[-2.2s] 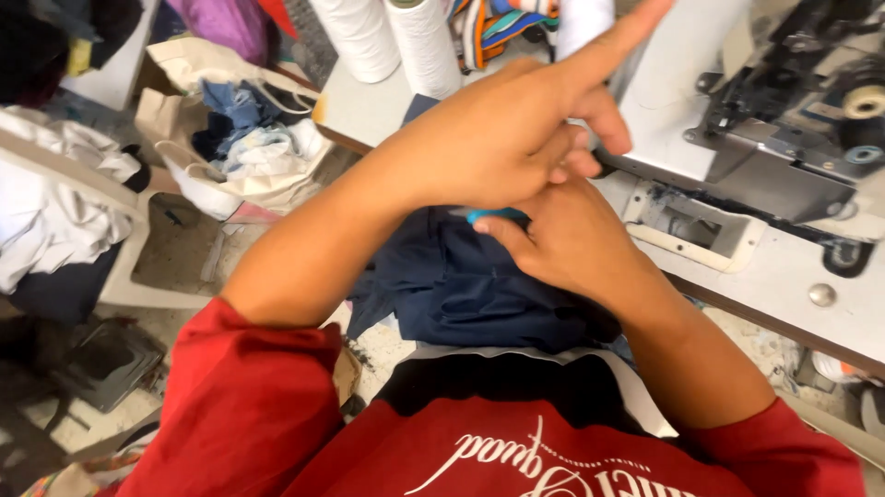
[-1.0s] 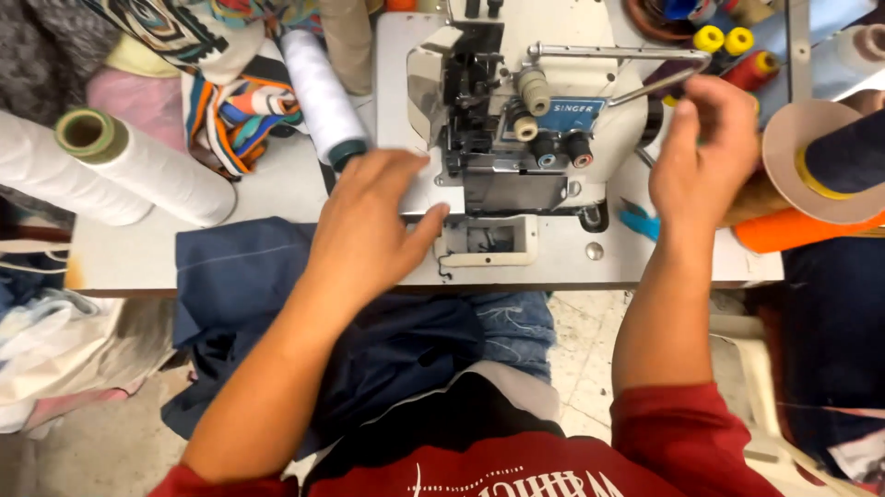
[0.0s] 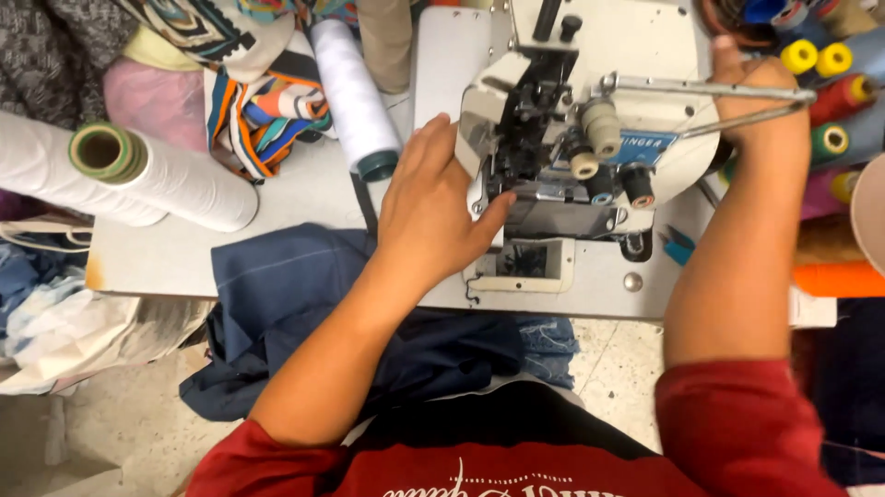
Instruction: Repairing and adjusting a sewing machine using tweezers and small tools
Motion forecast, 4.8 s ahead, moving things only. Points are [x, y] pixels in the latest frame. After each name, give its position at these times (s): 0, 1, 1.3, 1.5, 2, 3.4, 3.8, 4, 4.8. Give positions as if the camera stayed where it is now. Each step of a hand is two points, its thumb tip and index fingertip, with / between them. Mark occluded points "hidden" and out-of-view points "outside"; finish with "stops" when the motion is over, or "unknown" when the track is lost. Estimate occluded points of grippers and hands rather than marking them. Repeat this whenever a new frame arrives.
gray metal hinged looper cover: [560, 220] [560, 220] [560, 220] [560, 220] [560, 220] [558, 221] [546, 265] stops
left hand: [508, 198]/[468, 152] [501, 202]/[463, 158] [453, 174]/[445, 118] [451, 170]/[445, 153] [456, 174]/[451, 158] [463, 202]/[448, 170] [457, 197]/[462, 186] [457, 193]/[464, 185] [473, 211]/[474, 191]
right hand: [720, 62]/[708, 83] [531, 193]/[526, 170] [533, 211]/[532, 167] [533, 245]/[551, 193] [501, 296]/[501, 270] [611, 231]/[631, 211] [621, 298]/[608, 289] [582, 282]/[579, 282] [623, 307]/[622, 309]

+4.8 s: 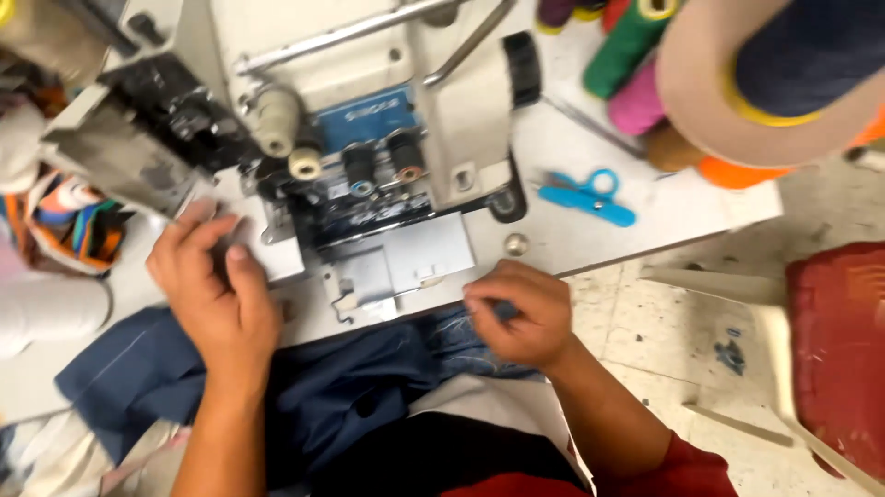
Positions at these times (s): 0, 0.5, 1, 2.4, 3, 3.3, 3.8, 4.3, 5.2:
curved metal tweezers: [597, 128] [568, 112] hidden [333, 202] [333, 210] [346, 205] [345, 224] [394, 220] [433, 237]
left hand: [234, 248]/[232, 225] [224, 264]/[232, 234] [214, 275]/[229, 235] [235, 261]/[242, 229] [235, 261]/[243, 231] [237, 261]/[244, 231] [276, 238]/[254, 221] [318, 228]/[315, 228] [388, 250]/[388, 242]
right hand: [470, 287]/[467, 290] [573, 144]/[580, 118] unknown

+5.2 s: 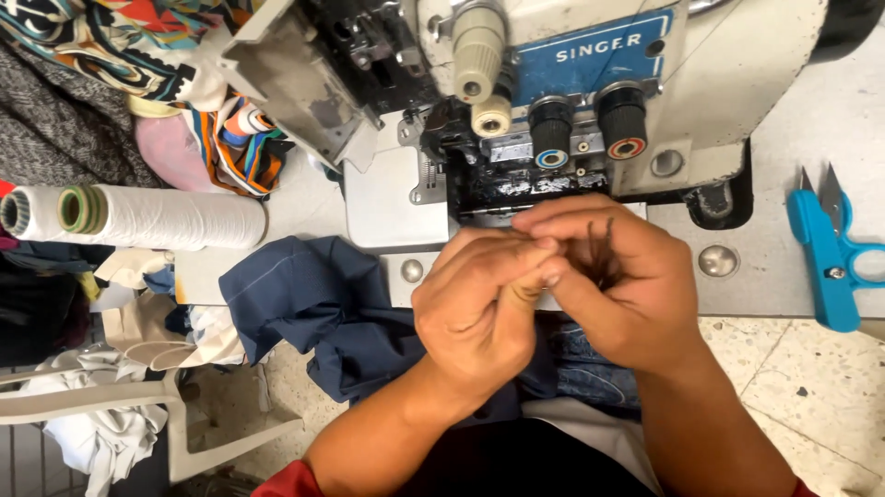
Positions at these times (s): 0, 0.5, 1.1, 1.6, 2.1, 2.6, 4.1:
blue thread snips: [827, 251] [827, 251] [827, 251] [827, 251] [827, 251] [827, 251] [802, 262]
curved metal tweezers: [599, 248] [641, 184] [626, 157] [765, 329] outside hidden outside
left hand: [549, 265]/[549, 252] [486, 253]/[491, 245] [456, 237]/[455, 227] [508, 277]/[506, 267] outside [600, 398]/[619, 375] [522, 318]/[510, 313]
right hand: [543, 261]/[535, 238] [595, 207]/[612, 142] [549, 184]/[556, 144] [599, 312]/[602, 237] outside unknown

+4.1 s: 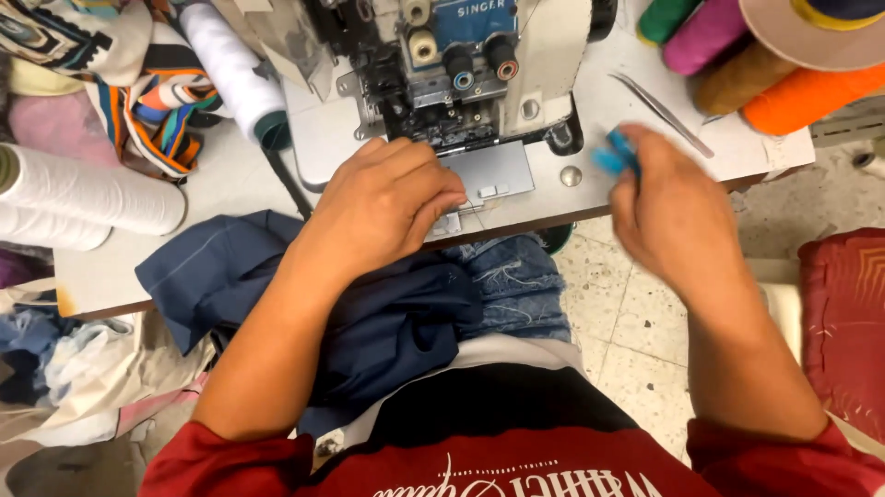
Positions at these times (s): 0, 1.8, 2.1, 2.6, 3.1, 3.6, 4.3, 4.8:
blue thread snips: [617, 155] [595, 106] stops
curved metal tweezers: [664, 113] hidden [444, 143] [442, 146] [441, 148] [446, 138] [412, 101] [415, 101]
left hand: [463, 192]/[453, 195] [399, 112]/[402, 115] [404, 124]/[411, 127] [402, 123]/[411, 125] [404, 127]/[411, 127] [419, 156]/[392, 118] [363, 91]/[356, 68] [368, 82]/[362, 63]
right hand: [629, 177]/[626, 128] [546, 178]/[558, 146] [457, 173]/[453, 147] [451, 173]/[446, 150] [452, 176]/[445, 151] [457, 156]/[449, 144] [427, 129]/[417, 120] [430, 128]/[421, 119]

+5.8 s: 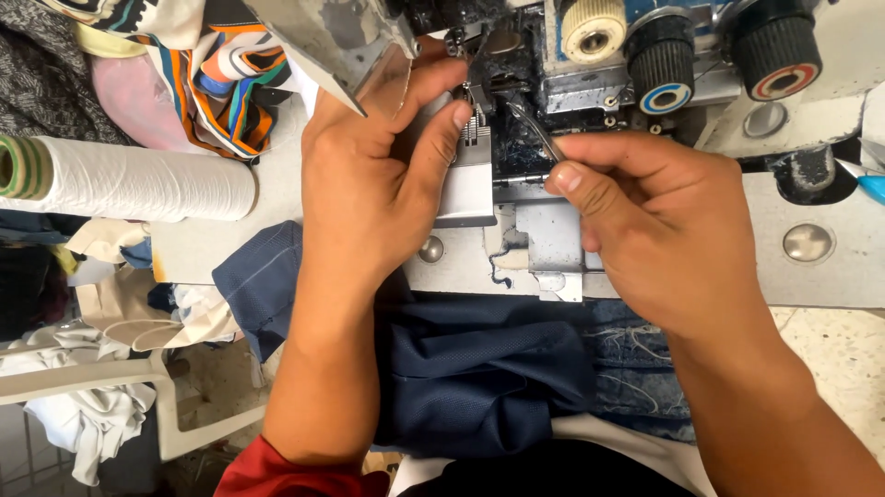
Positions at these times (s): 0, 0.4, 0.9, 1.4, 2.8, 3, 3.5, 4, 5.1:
curved metal tweezers: [541, 134] [542, 127] [540, 137] [542, 137] [549, 146] [553, 149] [551, 148] [547, 140] [565, 141]
cream hinged needle guard cover: [339, 46] [339, 46] [339, 46] [339, 46] [355, 58] [402, 54] stops
left hand: [460, 107]/[461, 68] [459, 108]/[461, 69] [456, 110]/[459, 69] [454, 111]/[458, 71] [490, 172]/[502, 131] [544, 180]/[521, 105] [534, 168]/[514, 112] [510, 165]/[499, 124] [535, 168]/[517, 104]
right hand: [556, 169]/[558, 147] [559, 165]/[560, 139] [560, 173]/[555, 152] [559, 176]/[560, 150] [564, 182]/[562, 160] [566, 182]/[562, 162] [565, 185]/[560, 162] [564, 182]/[562, 160] [580, 181]/[581, 158]

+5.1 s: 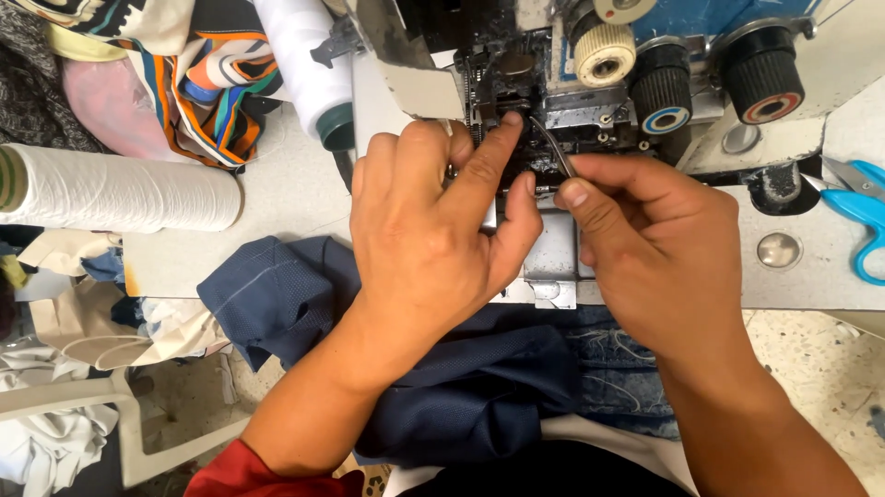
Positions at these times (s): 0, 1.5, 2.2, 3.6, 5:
left hand: [530, 172]/[514, 111] [512, 139]/[511, 138] [519, 142]/[511, 131] [521, 139]/[508, 125] [521, 139]/[508, 124]

